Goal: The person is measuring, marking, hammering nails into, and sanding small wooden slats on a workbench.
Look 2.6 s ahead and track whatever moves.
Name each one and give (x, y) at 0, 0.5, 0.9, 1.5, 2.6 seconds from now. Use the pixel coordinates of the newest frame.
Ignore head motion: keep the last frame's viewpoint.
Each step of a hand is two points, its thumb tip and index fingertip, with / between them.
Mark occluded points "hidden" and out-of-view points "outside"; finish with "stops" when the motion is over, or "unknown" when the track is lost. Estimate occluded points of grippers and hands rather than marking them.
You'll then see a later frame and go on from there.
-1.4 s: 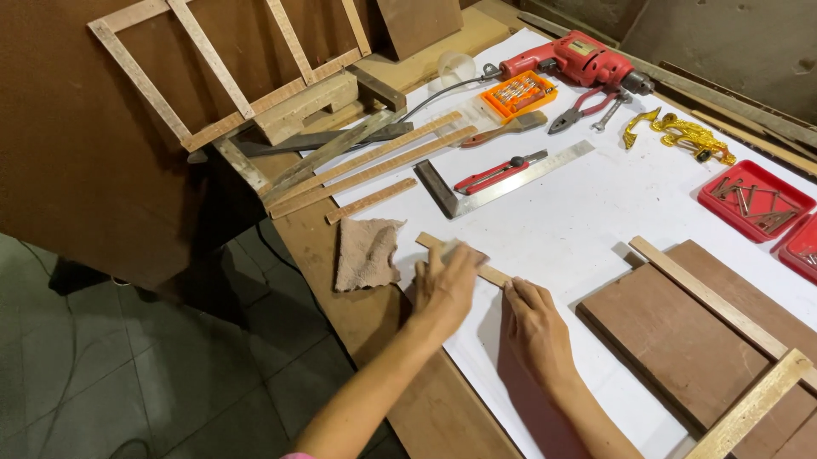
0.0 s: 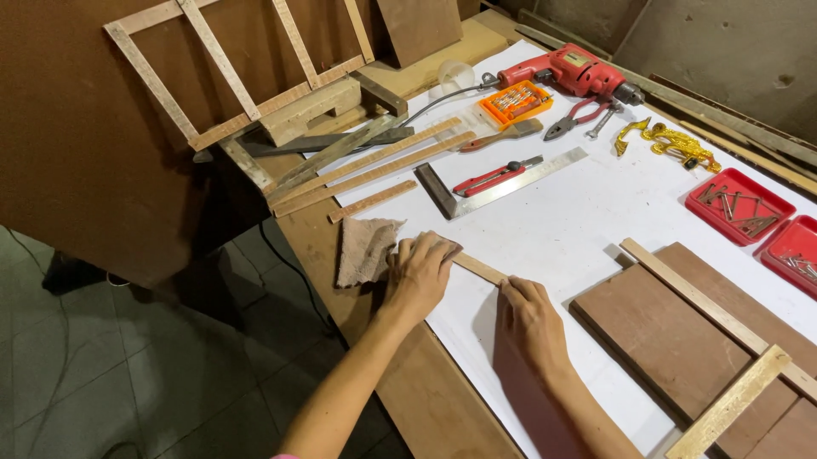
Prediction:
short flat wooden slat: (476, 266) (475, 268) (476, 274) (466, 248) (376, 196)
folded piece of sandpaper: (446, 249) (487, 321) (468, 342) (468, 342) hidden
left hand: (450, 263)/(448, 250) (491, 346)/(489, 324) (456, 270)/(468, 251) (442, 257)/(453, 243) (360, 216)/(367, 202)
right hand: (508, 295)/(504, 280) (511, 354)/(500, 318) (498, 298)/(494, 271) (497, 261)/(474, 239) (418, 201)/(383, 190)

